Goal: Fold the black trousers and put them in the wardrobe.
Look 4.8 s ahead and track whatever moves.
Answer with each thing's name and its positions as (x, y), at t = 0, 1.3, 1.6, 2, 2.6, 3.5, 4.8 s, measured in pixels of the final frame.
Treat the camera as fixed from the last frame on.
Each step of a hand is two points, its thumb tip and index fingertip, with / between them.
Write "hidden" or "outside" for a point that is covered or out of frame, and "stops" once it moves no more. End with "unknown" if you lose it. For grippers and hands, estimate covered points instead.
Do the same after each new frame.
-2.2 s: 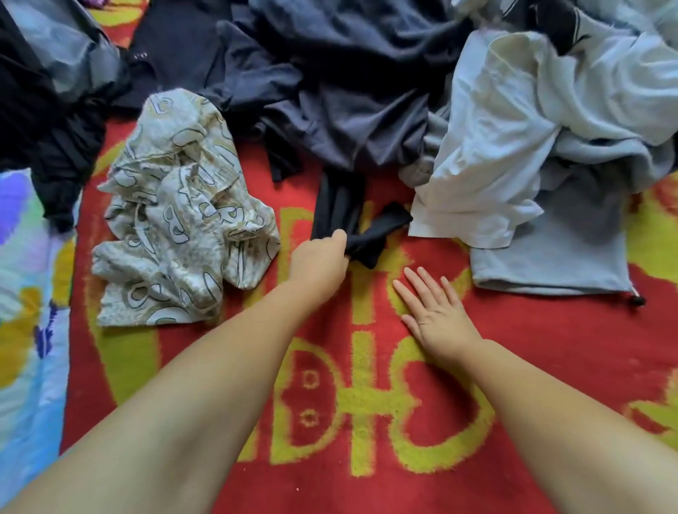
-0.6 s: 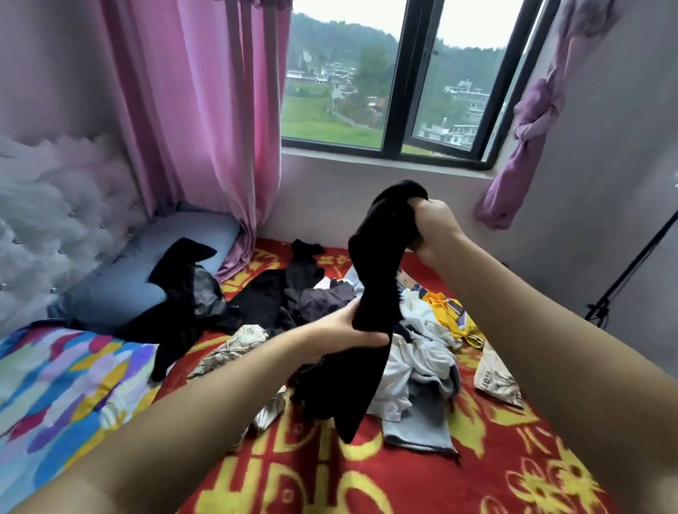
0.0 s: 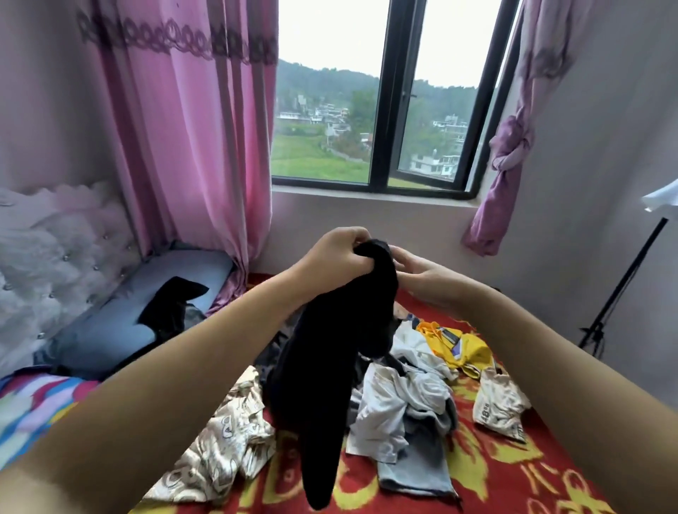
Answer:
black garment: (328, 350) (325, 335) (332, 357) (350, 373) (322, 366) (373, 345) (350, 342)
left hand: (373, 259)/(368, 262) (386, 232)/(387, 233) (327, 276)/(331, 265) (302, 311)/(293, 314) (331, 249)/(340, 250) (342, 288)/(346, 278) (282, 244)/(289, 253)
right hand: (373, 271)/(366, 256) (370, 260)/(361, 247) (373, 219)/(369, 226) (374, 240)/(373, 254) (387, 256)/(389, 278) (399, 231)/(402, 229) (418, 285)/(395, 259)

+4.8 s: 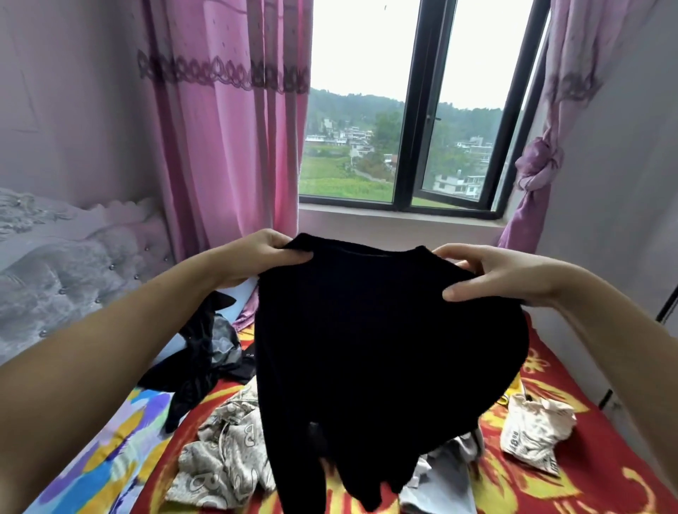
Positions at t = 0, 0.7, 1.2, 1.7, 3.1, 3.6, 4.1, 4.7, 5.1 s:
black garment: (376, 350) (365, 373) (391, 397) (367, 423) outside outside outside outside outside
left hand: (315, 255)/(320, 264) (364, 255)/(381, 271) (384, 288)/(382, 292) (362, 313)/(365, 315) outside outside outside outside outside
right hand: (442, 296)/(420, 272) (352, 285)/(369, 278) (403, 297)/(387, 284) (440, 378)/(432, 370) outside (414, 458)/(419, 459) (435, 508)/(465, 513) (417, 481)/(427, 463) (351, 438)/(355, 439)

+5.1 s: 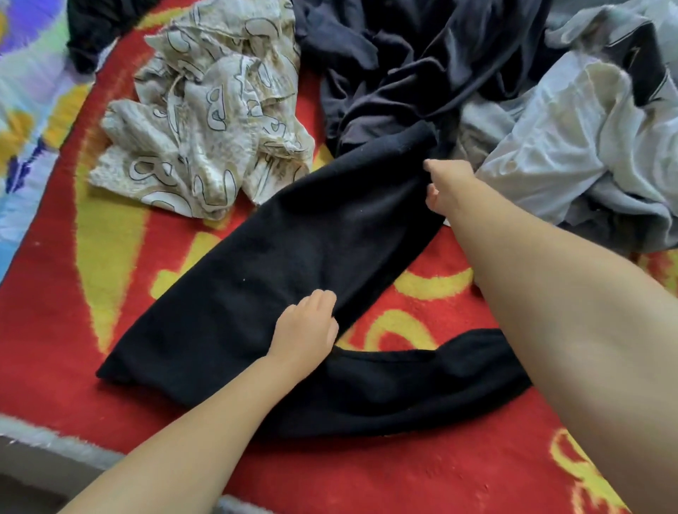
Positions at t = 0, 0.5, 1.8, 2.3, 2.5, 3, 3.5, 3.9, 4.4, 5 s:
black garment: (297, 276) (304, 277) (289, 267) (303, 258) (306, 261) (347, 336) (351, 336) (349, 325) (359, 305) (361, 272)
left hand: (326, 317)/(326, 309) (358, 381)/(364, 340) (247, 313)/(247, 284) (179, 336)/(180, 332) (187, 367)/(196, 360) (290, 415)/(289, 409) (356, 375)/(385, 337) (246, 436)/(307, 448) (284, 326)/(300, 319) (362, 368)/(375, 293)
right hand: (422, 160)/(430, 164) (518, 221)/(530, 219) (321, 288)/(321, 241) (260, 382)/(226, 330) (259, 366)/(241, 344) outside/(334, 478) (371, 500)/(322, 463) (394, 505)/(342, 455) (426, 338)/(417, 317) (370, 365)/(382, 304)

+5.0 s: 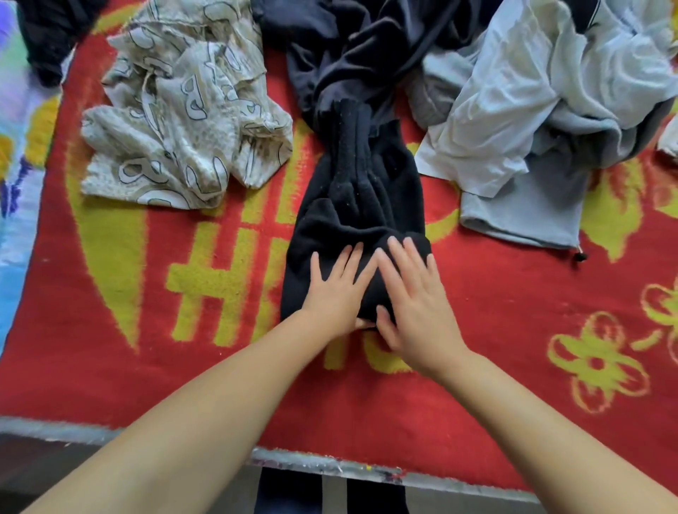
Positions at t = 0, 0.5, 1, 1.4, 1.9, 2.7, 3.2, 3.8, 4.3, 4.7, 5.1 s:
black garment: (358, 228) (360, 225) (372, 291) (375, 278) (376, 278) (375, 243) (223, 203) hidden hidden hidden hidden
left hand: (374, 316)/(374, 247) (310, 307)/(352, 263) (314, 254)/(326, 250) (382, 286)/(375, 245) (378, 292)/(373, 249) (327, 274)/(354, 234) (160, 298)/(161, 188) unknown
right hand: (381, 306)/(382, 250) (390, 288)/(368, 254) (415, 257)/(396, 236) (390, 272)/(399, 235) (390, 276)/(397, 237) (405, 269)/(388, 227) (325, 246)/(220, 155) unknown

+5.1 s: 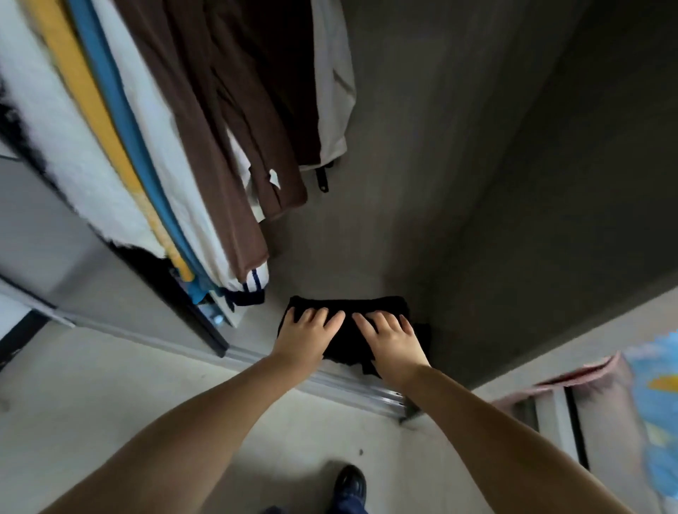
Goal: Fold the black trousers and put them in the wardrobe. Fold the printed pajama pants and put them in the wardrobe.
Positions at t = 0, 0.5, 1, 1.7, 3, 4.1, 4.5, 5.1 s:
black garment: (347, 329) (376, 337) (395, 347) (395, 337) hidden hidden hidden hidden
left hand: (299, 375)/(325, 329) (358, 345)/(374, 320) (385, 341)/(398, 325) (385, 324)/(385, 314) outside/(588, 492) unknown
right hand: (373, 356)/(358, 307) (388, 353)/(384, 323) (407, 348)/(405, 329) (415, 337)/(415, 338) outside unknown

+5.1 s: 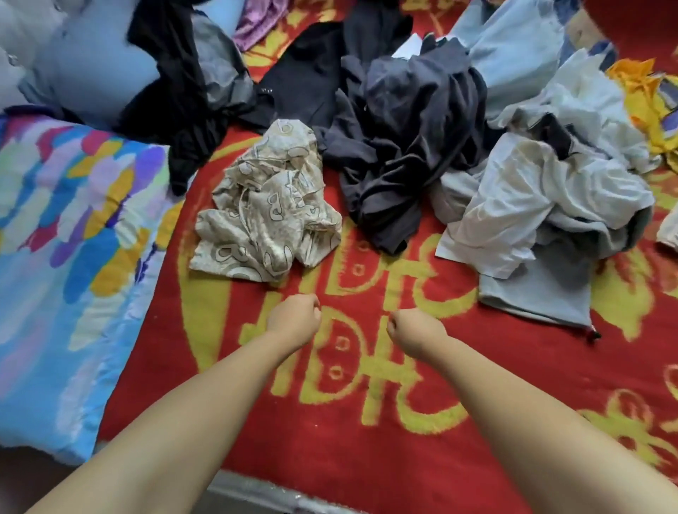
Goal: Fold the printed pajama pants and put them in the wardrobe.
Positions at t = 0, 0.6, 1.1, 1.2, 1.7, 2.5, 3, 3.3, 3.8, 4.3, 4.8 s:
beige printed pajama pants: (269, 207) (276, 206) (285, 220) (286, 215) (391, 21) hidden hidden hidden outside (385, 361) (379, 340)
left hand: (315, 306)/(316, 304) (256, 271)/(269, 247) (160, 205)/(191, 185) (137, 144)/(169, 119) unknown
right hand: (394, 320)/(400, 334) (324, 240)/(326, 233) (413, 109)/(408, 140) (466, 33)/(452, 78) (601, 10)/outside unknown

